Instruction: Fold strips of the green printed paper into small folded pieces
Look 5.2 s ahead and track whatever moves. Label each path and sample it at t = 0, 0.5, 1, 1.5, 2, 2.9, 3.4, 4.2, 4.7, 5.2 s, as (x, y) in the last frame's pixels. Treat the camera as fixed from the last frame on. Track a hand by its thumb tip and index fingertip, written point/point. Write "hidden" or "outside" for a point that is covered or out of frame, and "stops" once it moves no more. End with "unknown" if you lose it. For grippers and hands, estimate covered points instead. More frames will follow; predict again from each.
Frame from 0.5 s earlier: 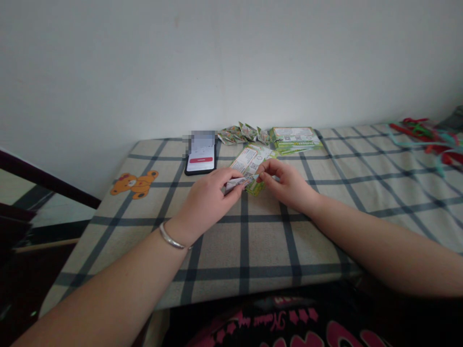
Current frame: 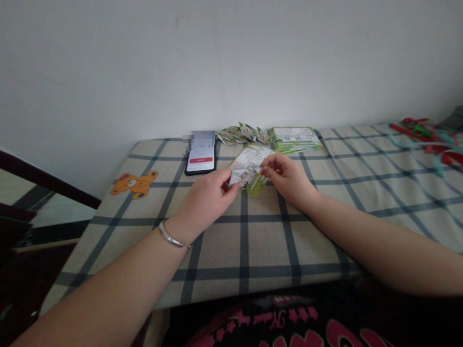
folded green printed paper: (245, 174) (242, 177) (245, 179) (249, 177) (250, 172) (244, 187) (244, 182) (243, 186) stops
left hand: (237, 185)/(230, 191) (240, 186)/(233, 190) (241, 185)/(247, 180) (241, 185)/(249, 176) (245, 190)/(254, 178) (243, 190)/(243, 185) (238, 185)/(237, 189) (244, 187)/(245, 189) stops
right hand: (263, 170)/(262, 168) (255, 186)/(245, 180) (249, 192)/(243, 176) (258, 188)/(246, 174) (260, 181)/(254, 178) (253, 185)/(254, 186) (259, 182)/(257, 183) (256, 186)/(254, 187) stops

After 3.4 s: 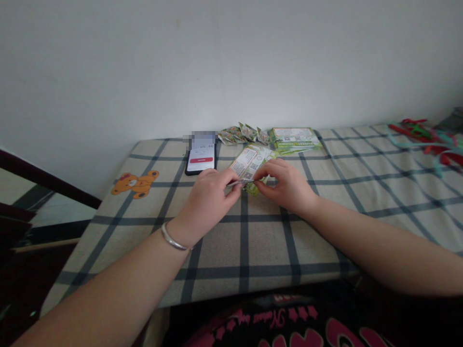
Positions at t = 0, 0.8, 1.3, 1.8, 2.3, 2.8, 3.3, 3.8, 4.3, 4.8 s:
left hand: (238, 185)/(237, 189) (244, 187)/(245, 189) (244, 188)/(245, 189) (246, 187)/(246, 189) (248, 188)/(248, 191) (249, 190)/(249, 191) (247, 189)/(249, 193) (246, 188)/(248, 192) (244, 186)/(247, 190) (242, 182)/(248, 179)
right hand: (259, 183)/(257, 183) (256, 186)/(254, 187) (255, 187)/(254, 188) (255, 184)/(254, 188) (256, 191)/(256, 191) (258, 191)/(258, 194) (256, 193)/(256, 194) (257, 192)/(256, 192) (258, 191)/(256, 190) (262, 182)/(262, 181)

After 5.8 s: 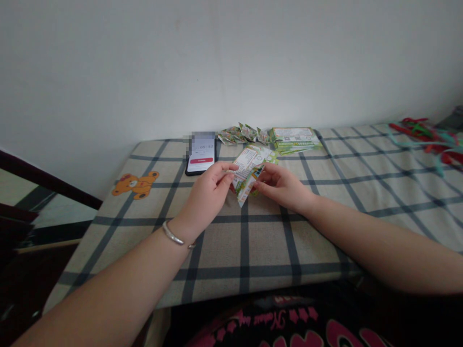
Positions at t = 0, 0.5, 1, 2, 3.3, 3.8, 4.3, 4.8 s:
folded green printed paper: (245, 185) (249, 186) (248, 185) (249, 184) (248, 186) (248, 190) (250, 194) (249, 196)
left hand: (234, 175)/(239, 170) (242, 182)/(245, 173) (250, 194)/(248, 171) (247, 189)/(248, 170) (242, 189)/(248, 172) (241, 190)/(249, 179) (244, 195)/(253, 185) (243, 197)/(252, 189)
right hand: (252, 187)/(255, 182) (251, 188)/(251, 178) (250, 188)/(249, 174) (255, 185)/(247, 172) (258, 183)/(246, 178) (258, 184)/(247, 178) (260, 188)/(249, 185) (258, 193)/(249, 189)

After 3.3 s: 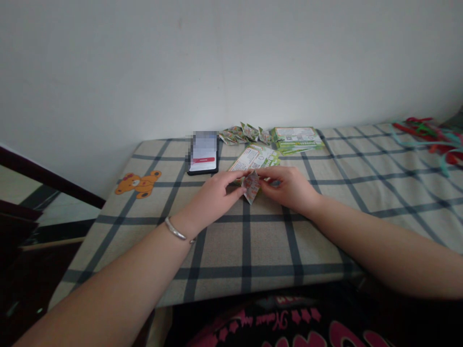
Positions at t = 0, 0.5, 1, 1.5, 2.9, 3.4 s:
folded green printed paper: (250, 186) (250, 190) (252, 194) (251, 196) (248, 192) (250, 192)
left hand: (244, 188)/(250, 171) (243, 190)/(251, 178) (246, 194)/(255, 185) (245, 197)/(254, 189) (239, 185)/(241, 183) (244, 191)/(246, 184)
right hand: (260, 183)/(249, 178) (261, 184)/(249, 178) (262, 188)/(251, 184) (260, 193)/(251, 189) (259, 190)/(251, 184) (259, 189)/(253, 183)

